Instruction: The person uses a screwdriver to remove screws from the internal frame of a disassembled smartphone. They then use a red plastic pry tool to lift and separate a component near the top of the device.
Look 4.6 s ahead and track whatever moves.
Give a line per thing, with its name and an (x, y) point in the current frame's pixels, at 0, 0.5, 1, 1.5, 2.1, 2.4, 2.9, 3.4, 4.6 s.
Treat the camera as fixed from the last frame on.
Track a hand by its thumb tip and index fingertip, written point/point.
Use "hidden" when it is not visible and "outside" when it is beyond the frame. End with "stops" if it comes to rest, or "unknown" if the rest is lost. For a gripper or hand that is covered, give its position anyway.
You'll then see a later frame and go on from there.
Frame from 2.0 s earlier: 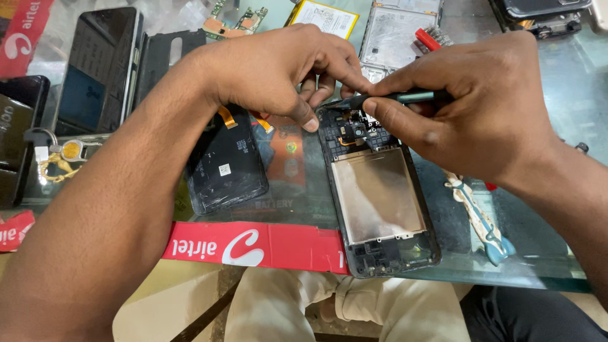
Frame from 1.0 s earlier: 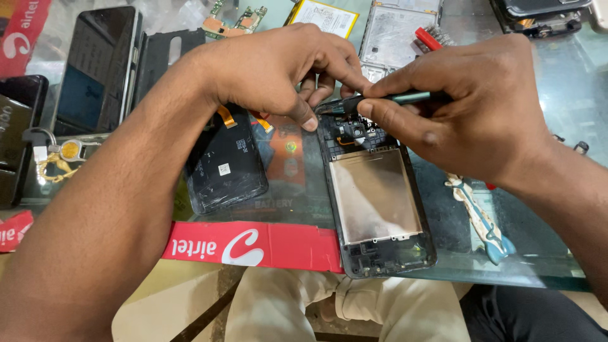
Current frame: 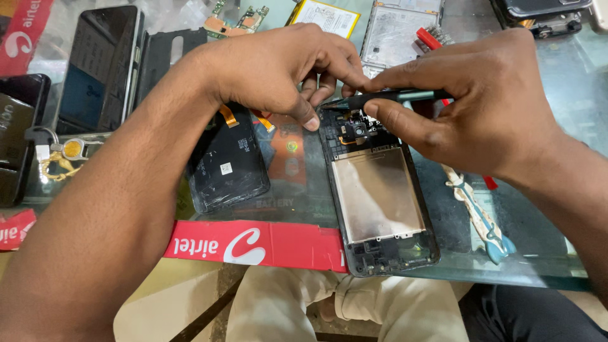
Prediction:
right hand: (377, 109)/(378, 82) (381, 108)/(383, 86) (382, 108)/(382, 84) (378, 105)/(382, 82) (373, 104)/(380, 81) (373, 113)/(372, 91) (368, 103)/(379, 81) (368, 106)/(380, 85) (368, 113)/(382, 97)

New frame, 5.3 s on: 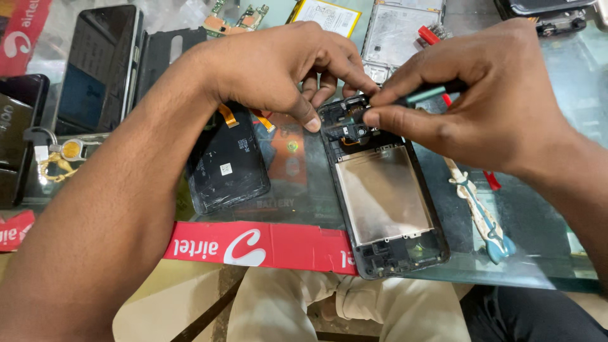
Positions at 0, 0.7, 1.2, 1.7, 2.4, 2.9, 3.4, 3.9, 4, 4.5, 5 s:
black and teal screwdriver: (394, 105) (390, 124) (391, 122) (393, 124) (385, 112) (384, 110) (385, 119) (386, 113) (388, 120) (387, 118) (385, 105)
opened smartphone frame: (381, 186) (382, 187) (382, 186) (382, 188) (383, 190) (384, 189) (370, 191) (378, 190) (378, 190) (369, 191) (378, 191)
left hand: (309, 131)/(374, 91) (307, 131)/(372, 92) (309, 131)/(374, 91) (310, 132)/(373, 92) (309, 129)/(371, 95) (308, 122)/(371, 94) (307, 119)/(373, 98) (307, 123)/(369, 95) (307, 122)/(370, 95) (305, 117)/(370, 96) (305, 122)/(365, 99)
right hand: (372, 113)/(385, 92) (388, 126)/(389, 114) (387, 133)/(368, 116) (387, 137)/(371, 118) (392, 123)/(377, 106) (388, 126)/(372, 106) (390, 131)/(377, 111) (385, 128)/(373, 109) (386, 130)/(376, 112) (381, 137)/(368, 115) (389, 115)/(375, 97)

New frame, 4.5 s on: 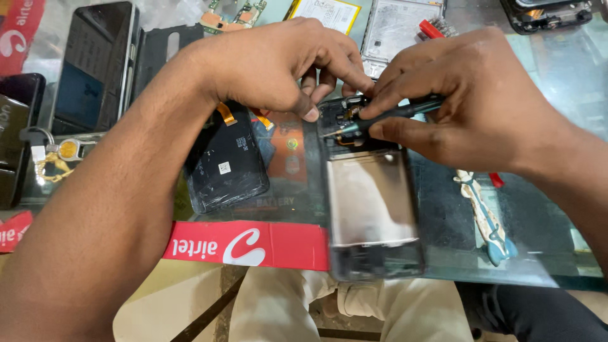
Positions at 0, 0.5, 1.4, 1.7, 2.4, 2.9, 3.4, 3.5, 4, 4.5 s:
black and teal screwdriver: (388, 117) (385, 103) (385, 107) (385, 111) (387, 109) (391, 120) (391, 118) (391, 124) (390, 127) (390, 116)
opened smartphone frame: (370, 190) (379, 190) (382, 188) (388, 186) (388, 186) (387, 188) (381, 188) stops
left hand: (304, 115)/(371, 93) (305, 120)/(365, 97) (308, 121)/(366, 94) (310, 125)/(369, 93) (309, 123)/(373, 92) (305, 120)/(370, 95) (319, 131)/(371, 94) stops
right hand: (382, 136)/(368, 113) (390, 113)/(375, 95) (387, 119)/(372, 100) (389, 122)/(373, 102) (394, 118)/(379, 98) (392, 131)/(382, 110) (390, 131)/(380, 112) (389, 133)/(381, 114) (389, 134)/(381, 116) (387, 129)/(375, 111)

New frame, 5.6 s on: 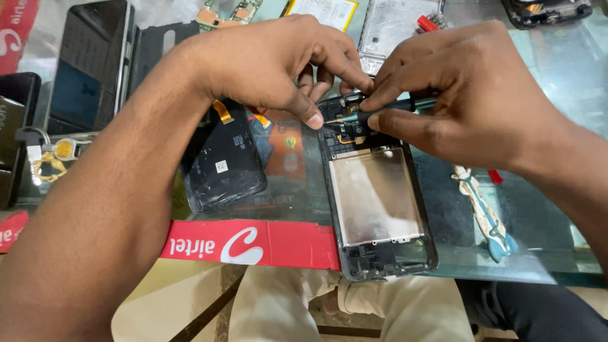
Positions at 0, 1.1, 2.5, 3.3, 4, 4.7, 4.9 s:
left hand: (315, 128)/(370, 91) (311, 128)/(373, 92) (315, 129)/(373, 93) (306, 112)/(371, 92) stops
right hand: (387, 128)/(377, 111) (386, 128)/(375, 109) (386, 127)/(376, 108) (387, 119)/(372, 100) (390, 122)/(373, 104) (384, 119)/(369, 101) (382, 118)/(366, 99)

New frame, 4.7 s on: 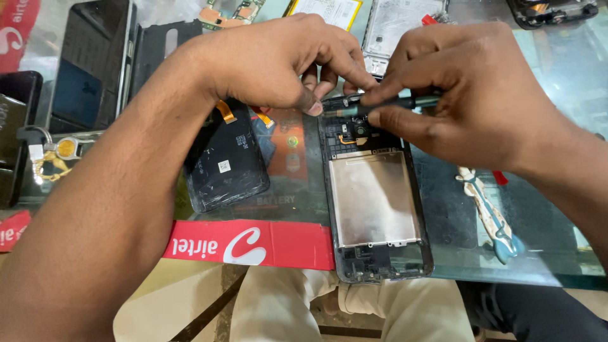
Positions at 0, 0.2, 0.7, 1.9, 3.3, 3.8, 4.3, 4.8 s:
black and teal screwdriver: (386, 106) (386, 109) (387, 106) (388, 107) (387, 102) (392, 114) (390, 124) (387, 124)
opened smartphone frame: (373, 190) (374, 190) (378, 190) (375, 191) (374, 192) (388, 191) (379, 193) (373, 193)
left hand: (307, 114)/(377, 92) (310, 113)/(378, 90) (310, 115)/(375, 92) (309, 103)/(375, 92) (309, 106)/(369, 94) (309, 113)/(374, 89) (308, 106)/(374, 91) (307, 101)/(373, 91)

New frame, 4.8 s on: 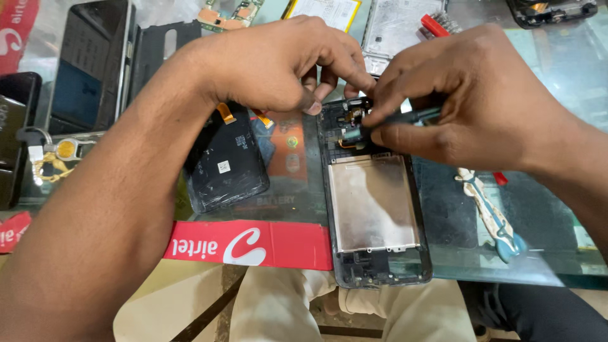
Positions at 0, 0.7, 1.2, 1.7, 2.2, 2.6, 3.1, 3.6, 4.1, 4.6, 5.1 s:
black and teal screwdriver: (387, 125) (384, 122) (386, 130) (389, 139) (387, 137) (386, 139) (382, 130) (383, 133) (385, 133) (384, 124) (386, 126)
left hand: (307, 103)/(373, 92) (315, 127)/(369, 93) (316, 130)/(367, 93) (312, 129)/(369, 93) (315, 127)/(369, 95) stops
right hand: (388, 134)/(376, 115) (387, 136)/(375, 119) (388, 147)/(379, 126) (390, 157)/(379, 137) (389, 149)/(380, 128) (389, 147)/(373, 128) (383, 152)/(374, 131) (386, 149)/(377, 129) (385, 140)/(376, 121) (385, 145)/(374, 124) (390, 137)/(375, 116)

